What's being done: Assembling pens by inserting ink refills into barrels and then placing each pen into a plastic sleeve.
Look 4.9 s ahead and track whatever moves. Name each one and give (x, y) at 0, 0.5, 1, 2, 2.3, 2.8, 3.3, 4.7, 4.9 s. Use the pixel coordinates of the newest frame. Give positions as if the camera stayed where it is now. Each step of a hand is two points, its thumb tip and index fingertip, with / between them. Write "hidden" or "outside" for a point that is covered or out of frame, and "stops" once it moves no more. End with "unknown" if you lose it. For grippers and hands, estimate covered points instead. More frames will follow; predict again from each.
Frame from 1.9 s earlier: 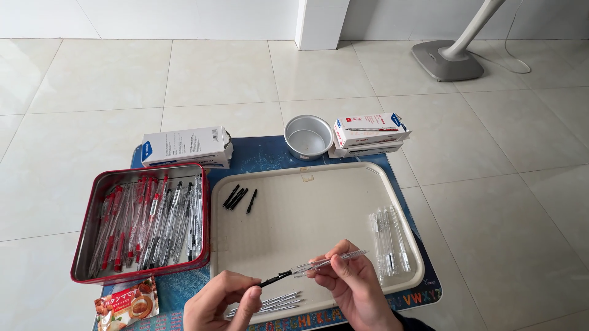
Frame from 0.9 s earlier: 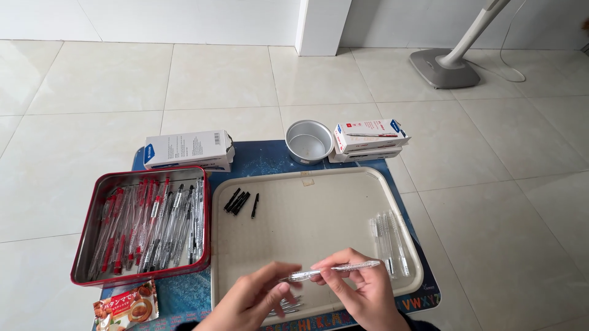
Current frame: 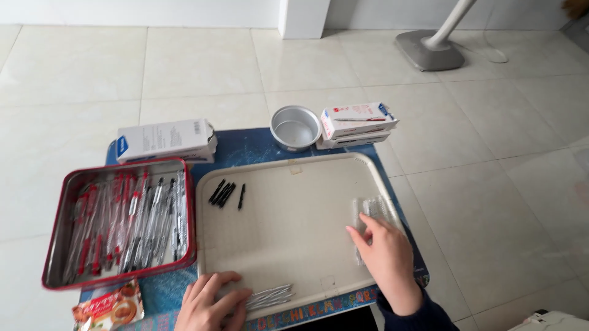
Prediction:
clear pen barrel: hidden hidden hidden (319, 252) (322, 255) (331, 235) (333, 252) (330, 228) (337, 243)
black pen tip section: hidden hidden hidden (281, 267) (281, 267) (234, 229) (230, 198) hidden hidden
striped ink refill: hidden hidden hidden (312, 255) (314, 257) (325, 237) (327, 252) (257, 234) (259, 253)
left hand: (243, 297)/(249, 294) (172, 227)/(161, 236) (159, 226)/(153, 240) (275, 280)/(267, 277) (273, 274)/(266, 277) (226, 246)/(226, 246) (265, 245)/(269, 229) (237, 267)/(262, 237) (250, 257)/(260, 248)
right hand: (350, 231)/(361, 218) (315, 245)/(315, 234) (307, 247)/(305, 249) (305, 262)/(297, 257) (305, 265)/(297, 260) (322, 240)/(317, 236) (314, 257)/(306, 255) (322, 249)/(334, 208) (334, 255)/(336, 221)

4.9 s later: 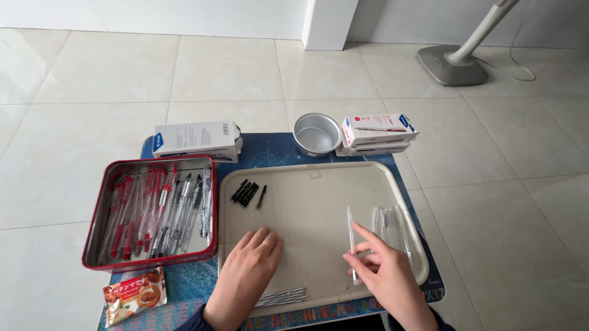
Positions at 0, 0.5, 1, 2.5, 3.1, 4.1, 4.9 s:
clear pen barrel: (352, 245) (364, 242) (369, 239) (369, 239) (369, 239) hidden hidden
striped ink refill: (275, 250) (277, 296) hidden hidden hidden hidden hidden
clear pen barrel: hidden hidden hidden (320, 264) (329, 251) (330, 247) (350, 238)
black pen tip section: hidden hidden hidden (285, 258) (250, 237) hidden hidden
striped ink refill: hidden hidden hidden hidden (323, 250) (316, 250) (272, 282)
left hand: (267, 253)/(277, 245) (263, 301)/(274, 297) (183, 204)/(177, 201) (275, 263)/(275, 258) (230, 238)/(233, 241) (292, 268)/(301, 251) (258, 287)/(257, 286)
right hand: (348, 258)/(352, 224) (357, 253)/(366, 235) (316, 267)/(317, 249) (306, 268)/(298, 249) (317, 257)/(311, 241) (316, 251)/(304, 251) (344, 238)/(352, 240)

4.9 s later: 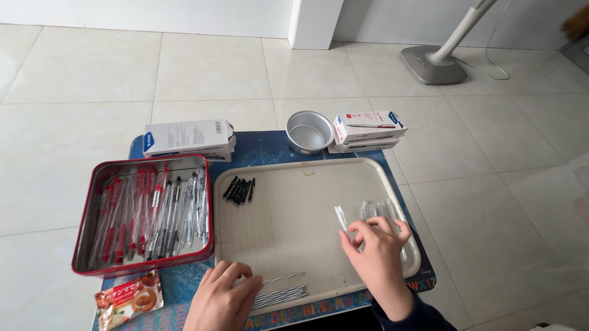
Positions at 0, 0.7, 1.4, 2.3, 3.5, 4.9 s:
striped ink refill: (273, 279) (255, 277) (259, 280) hidden (276, 281) hidden
clear pen barrel: hidden hidden hidden (293, 259) (340, 242) (353, 232)
black pen tip section: hidden hidden hidden (269, 260) (245, 231) (263, 187)
striped ink refill: hidden hidden hidden hidden (312, 241) (267, 285)
left hand: (259, 285)/(258, 285) (239, 271)/(235, 263) (196, 196)/(185, 203) (294, 262)/(292, 253) (229, 237)/(231, 238) (242, 292)/(263, 275)
right hand: (343, 234)/(350, 235) (329, 243)/(335, 241) (293, 271)/(281, 276) (297, 262)/(293, 238) (323, 250)/(322, 236) (345, 234)/(352, 236)

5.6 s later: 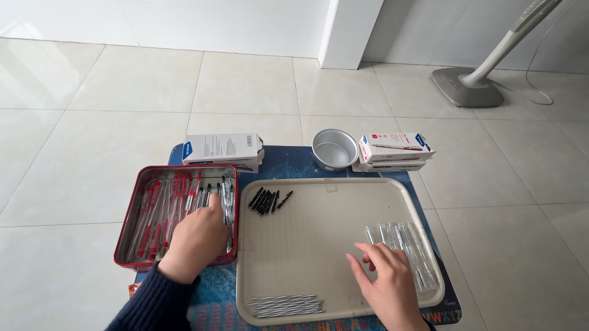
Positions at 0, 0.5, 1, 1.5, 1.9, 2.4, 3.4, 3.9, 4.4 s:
clear pen barrel: hidden (339, 276) (363, 282) (365, 286) (366, 274) (372, 265) (374, 250) stops
black pen tip section: hidden (307, 289) (319, 290) (315, 290) (276, 263) (286, 207) stops
striped ink refill: hidden (333, 278) (354, 283) (352, 287) (341, 280) (343, 270) (285, 296) (292, 280) hidden
left hand: (208, 229)/(215, 213) (297, 290)/(292, 291) (312, 296)/(312, 286) (303, 286)/(296, 301) (263, 271)/(262, 287) (303, 239)/(297, 242) (284, 297)/(279, 299) (289, 289)/(289, 293) (298, 292)/(303, 289)
right hand: (350, 261)/(355, 251) (333, 292)/(320, 276) (344, 287)/(339, 280) (343, 290)/(340, 284) (358, 276)/(353, 271) (351, 269)/(347, 268) (369, 262)/(375, 253) (338, 284)/(328, 260) (348, 271)/(320, 251)

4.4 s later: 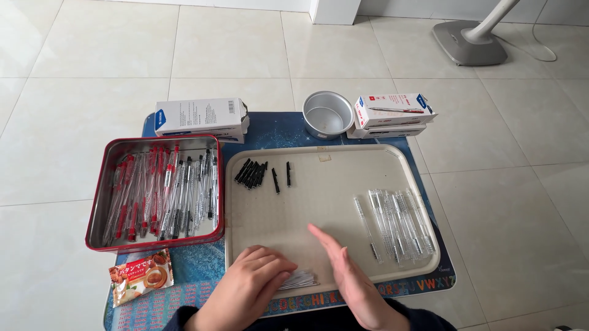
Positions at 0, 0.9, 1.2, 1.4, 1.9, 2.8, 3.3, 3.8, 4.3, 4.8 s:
clear pen barrel: hidden (214, 157) (324, 202) (331, 209) (326, 224) (330, 202) (348, 215) (362, 238) (359, 223) (364, 224)
black pen tip section: hidden hidden (331, 176) (317, 192) (306, 212) (268, 181) stops
striped ink refill: hidden hidden hidden hidden hidden (323, 201) (331, 217) (279, 256) (283, 279) (277, 265)
left hand: (289, 273)/(294, 268) (220, 182)/(217, 188) (328, 224)/(308, 220) (307, 206)/(297, 196) (298, 208)/(298, 208) (251, 205)/(265, 198) (306, 227)/(308, 228) (262, 259)/(245, 260) (274, 261)/(273, 265) (188, 193)/(199, 192)
right hand: (342, 251)/(312, 228) (335, 224)/(320, 213) (325, 203)/(318, 186) (327, 210)/(312, 202) (312, 225)/(301, 207) (323, 206)/(311, 198) (337, 221)/(320, 220) (352, 241)/(354, 237) (352, 227)/(360, 225) (328, 228)/(327, 227)

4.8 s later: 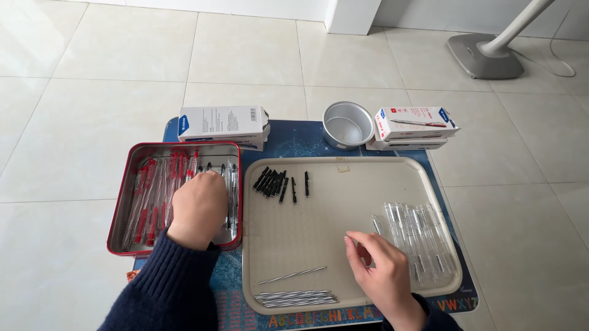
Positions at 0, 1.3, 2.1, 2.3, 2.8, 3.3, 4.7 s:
clear pen barrel: hidden (363, 240) (362, 225) (366, 228) (384, 241) (376, 241) (380, 232)
black pen tip section: hidden (329, 226) (288, 187) stops
striped ink refill: hidden hidden (353, 224) (355, 229) (305, 237) (302, 276) hidden
left hand: (205, 198)/(216, 198) (324, 226)/(322, 227) (275, 211)/(288, 204) (313, 217)/(324, 212) (286, 242)/(279, 249) (295, 273)/(292, 279) (343, 245)/(342, 241)
right hand: (348, 241)/(348, 240) (345, 239)/(343, 223) (350, 227)/(347, 218) (348, 232)/(337, 231) (375, 246)/(369, 237) (369, 243)/(369, 232) (327, 256)/(322, 253)

